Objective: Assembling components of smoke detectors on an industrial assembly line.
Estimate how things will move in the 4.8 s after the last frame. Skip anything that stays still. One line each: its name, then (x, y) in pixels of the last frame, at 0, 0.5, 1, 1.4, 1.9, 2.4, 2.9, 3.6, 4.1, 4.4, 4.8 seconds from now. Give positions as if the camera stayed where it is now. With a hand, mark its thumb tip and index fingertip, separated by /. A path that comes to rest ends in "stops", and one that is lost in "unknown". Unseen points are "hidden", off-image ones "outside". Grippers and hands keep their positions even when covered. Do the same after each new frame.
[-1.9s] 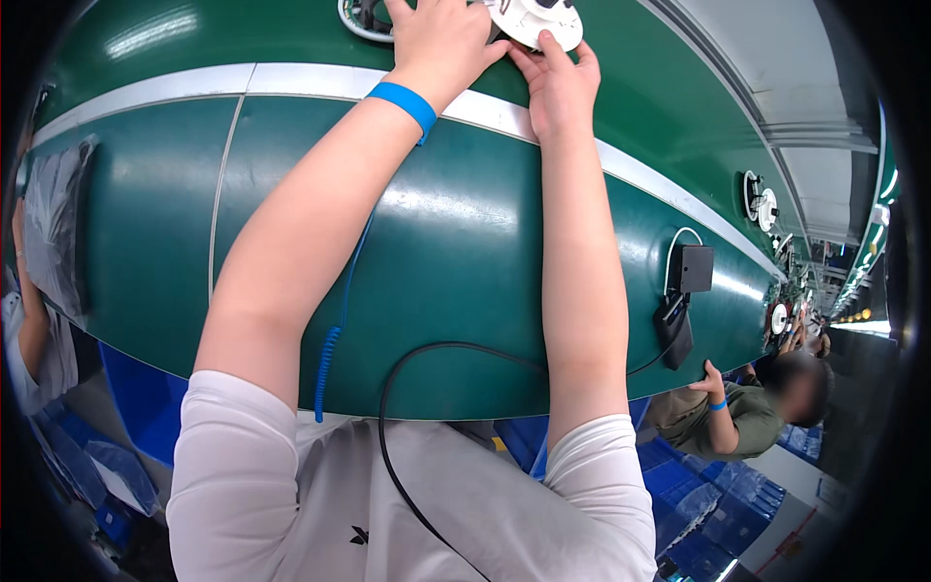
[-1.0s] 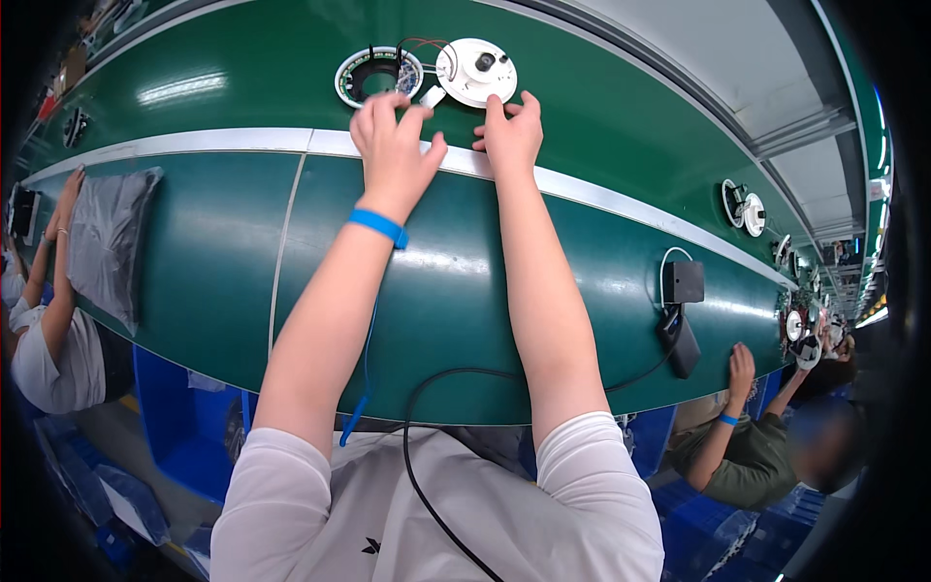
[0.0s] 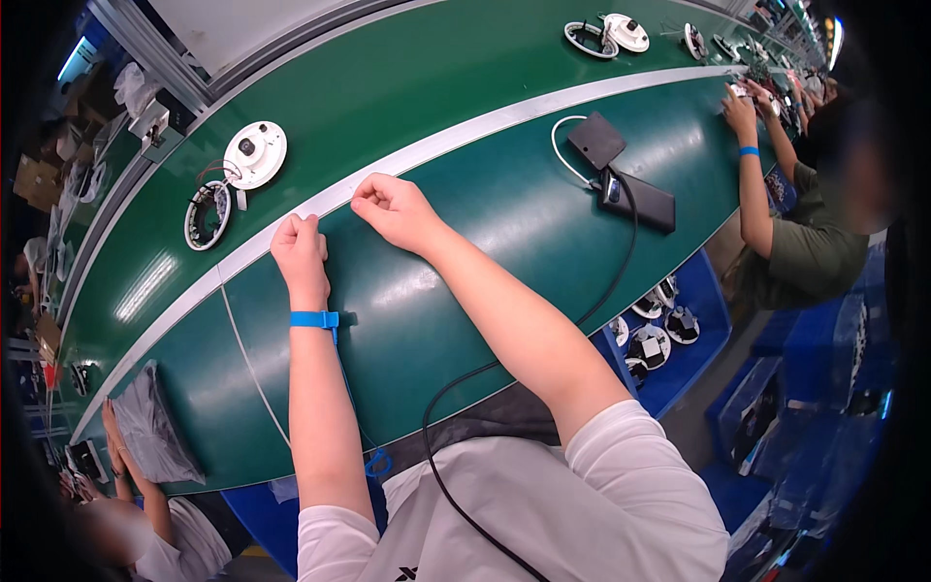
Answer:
left hand: (311, 211)/(302, 243) (321, 201)/(326, 202) (358, 200)/(360, 208) (361, 196)/(366, 202) (368, 187)/(372, 197) (388, 188)/(387, 194) (421, 188)/(419, 195) (433, 178)/(433, 181) (439, 177)/(440, 178) stops
right hand: (354, 202)/(358, 204) (347, 228)/(355, 225) (360, 212)/(367, 213) (367, 204)/(374, 208) (376, 195)/(384, 203) (463, 129)/(464, 130) (479, 130)/(485, 135) (481, 131)/(482, 133) (456, 136)/(457, 137) (457, 137)/(460, 139) (446, 140)/(449, 141)

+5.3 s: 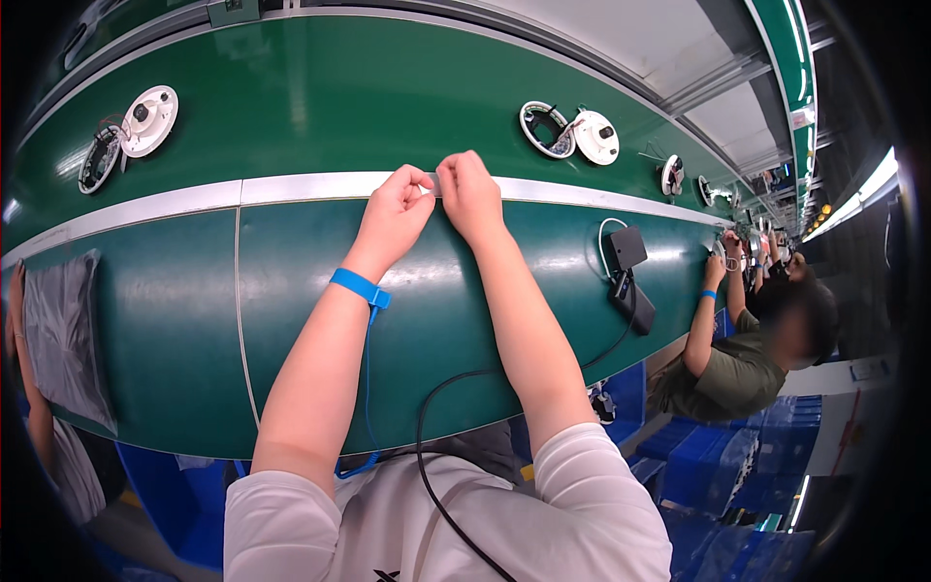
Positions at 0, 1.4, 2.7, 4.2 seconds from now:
left hand: (429, 197)/(429, 191) (437, 191)/(436, 193) (443, 171)/(445, 182) (495, 188)/(484, 173)
right hand: (442, 169)/(447, 170) (486, 158)/(489, 163) (450, 172)/(446, 177) (498, 178)/(497, 183)

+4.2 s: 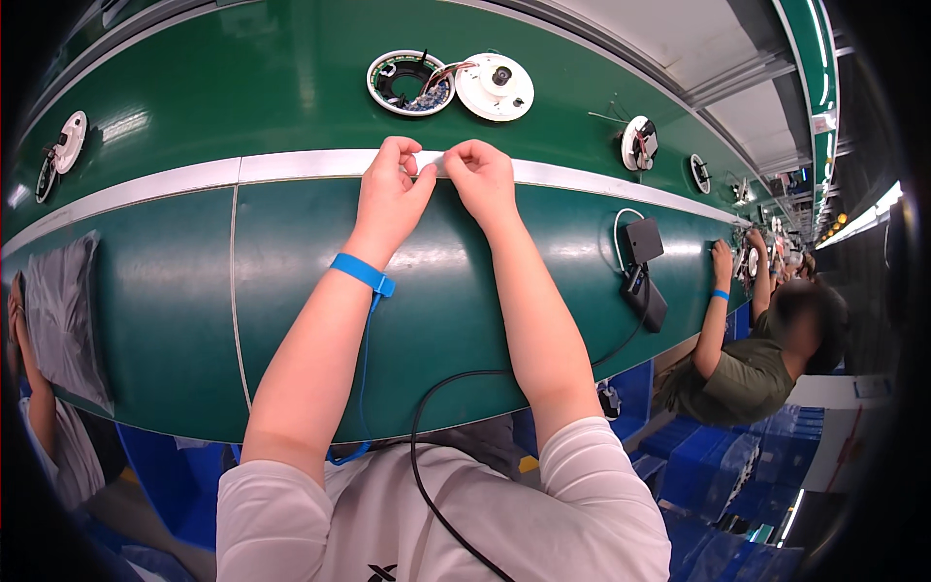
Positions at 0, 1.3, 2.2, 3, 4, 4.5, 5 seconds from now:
white ring housing with circuit board: (700, 173) (700, 173) (700, 173) (700, 173) (700, 173) (698, 169) (686, 147)
left hand: (430, 169)/(418, 152) (449, 162)/(431, 137) (486, 164)/(465, 139) (512, 183)/(511, 165) (546, 225)/(551, 179) (570, 220)/(566, 182) (593, 214)/(587, 185)
right hand: (441, 158)/(441, 164) (487, 145)/(491, 148) (539, 146)/(542, 152) (660, 182)/(668, 179) (685, 169)/(688, 174) (686, 163)/(686, 163) (684, 153)/(684, 149)

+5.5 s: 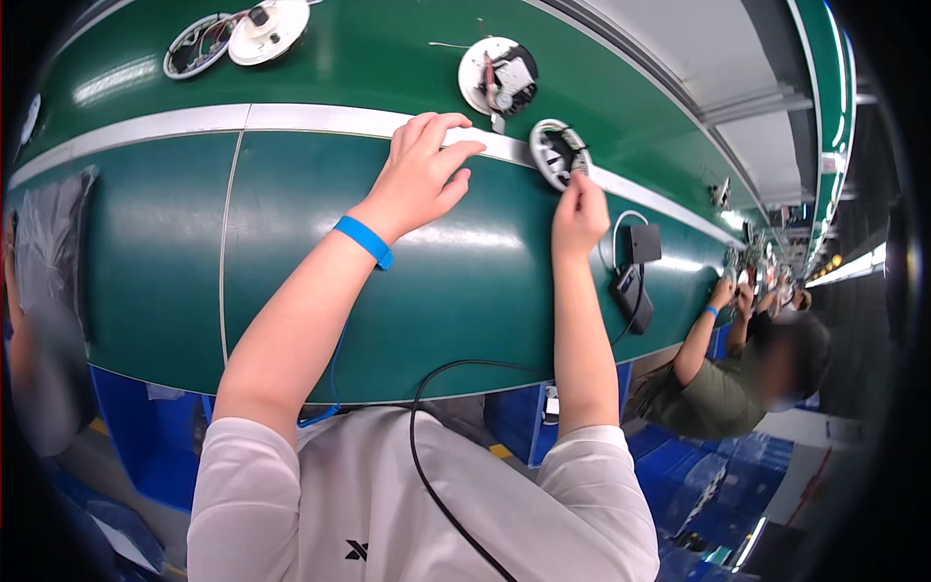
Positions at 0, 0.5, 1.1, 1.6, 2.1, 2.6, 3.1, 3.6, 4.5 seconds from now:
white ring housing with circuit board: (560, 154) (546, 270) (551, 282) (535, 263) (529, 280) (523, 286) (522, 285) (528, 287) (517, 279)
left hand: (462, 176)/(477, 151) (475, 286)/(489, 266) (462, 289)/(515, 248) (460, 278)/(488, 198) (461, 304)/(506, 248) (468, 320)/(489, 298) (472, 320)/(495, 300) (506, 291)/(523, 288) (509, 267)/(516, 255)
right hand: (575, 180)/(576, 176) (538, 277)/(542, 272) (538, 277)/(549, 262) (544, 252)/(545, 241) (540, 255)/(539, 250) (536, 258)/(536, 250) stops

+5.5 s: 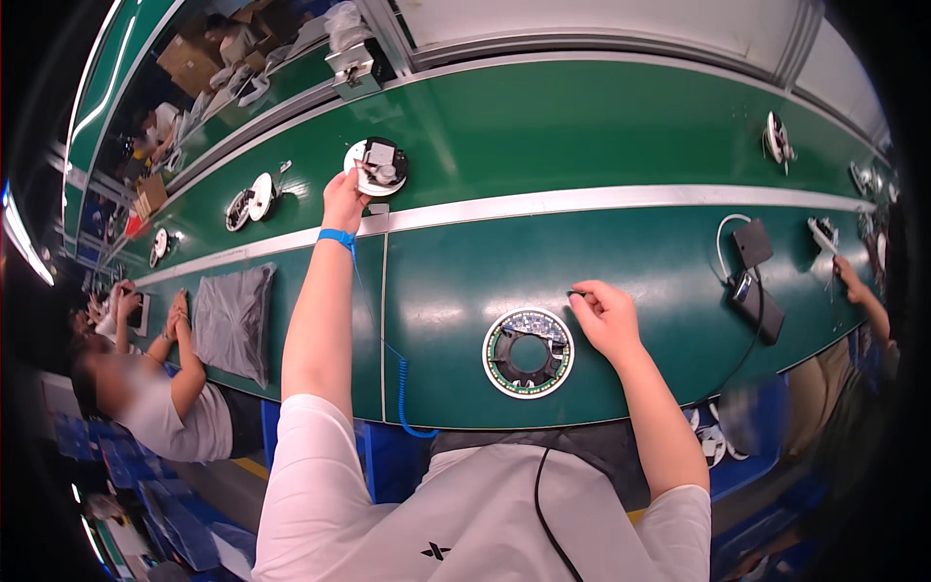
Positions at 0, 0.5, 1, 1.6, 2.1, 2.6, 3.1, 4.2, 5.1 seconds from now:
white round cover with wires: (375, 166) (489, 247) (710, 326) (719, 359) (753, 353) (722, 376) (723, 370) (669, 347) (647, 380)
left hand: (353, 168)/(362, 166) (508, 222)/(516, 212) (607, 383)/(608, 354) (588, 384)/(578, 383) (614, 427)/(623, 387) (628, 428)/(626, 424) (580, 436)/(575, 435) (528, 387)/(527, 383) (663, 363)/(663, 290)
right hand: (573, 300)/(575, 289) (623, 191)/(583, 190) (750, 295)/(721, 289) (754, 322)/(725, 317) (797, 324)/(749, 304) (765, 325)/(738, 321) (762, 322)/(735, 313) (705, 325)/(704, 319) (671, 349)/(679, 337)

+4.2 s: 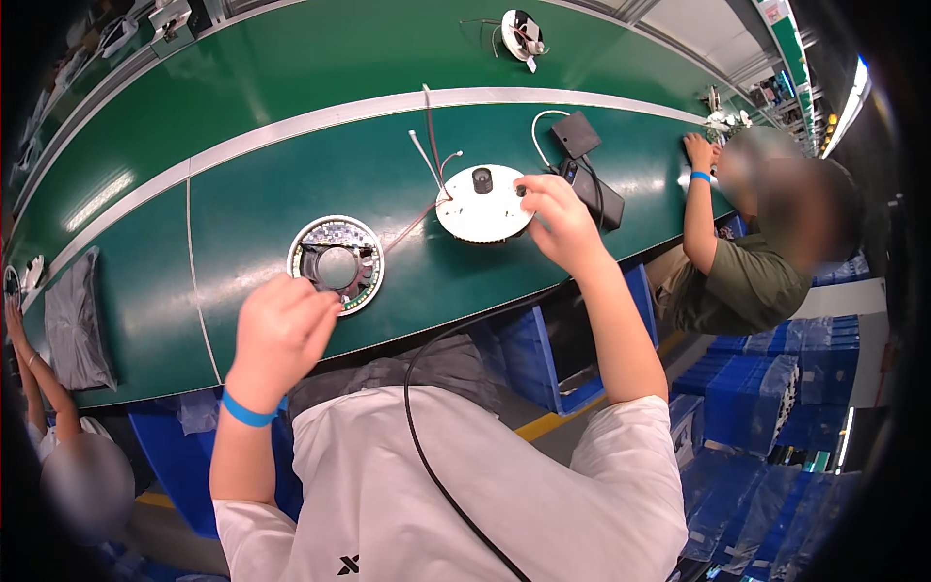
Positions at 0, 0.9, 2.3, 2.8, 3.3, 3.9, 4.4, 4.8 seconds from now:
white ring housing with circuit board: (336, 265) (336, 265) (336, 265) (338, 261) (386, 264) (394, 263) (397, 263) (403, 261)
white round cover with wires: (484, 204) (493, 226) (488, 235) (484, 236) (486, 245) (482, 256) stops
left hand: (333, 307)/(329, 302) (491, 261)/(474, 178) (486, 215)/(482, 215) (351, 274)/(289, 240) (368, 304)/(355, 196) (378, 308)/(362, 197) (383, 311)/(365, 203) (385, 305)/(367, 203)
right hand: (532, 215)/(528, 204) (496, 242)/(503, 228) (484, 203)/(482, 193) (463, 211)/(462, 211) (420, 225)/(424, 224) (409, 227)/(420, 229) (409, 227)/(421, 229) (416, 227)/(427, 225)

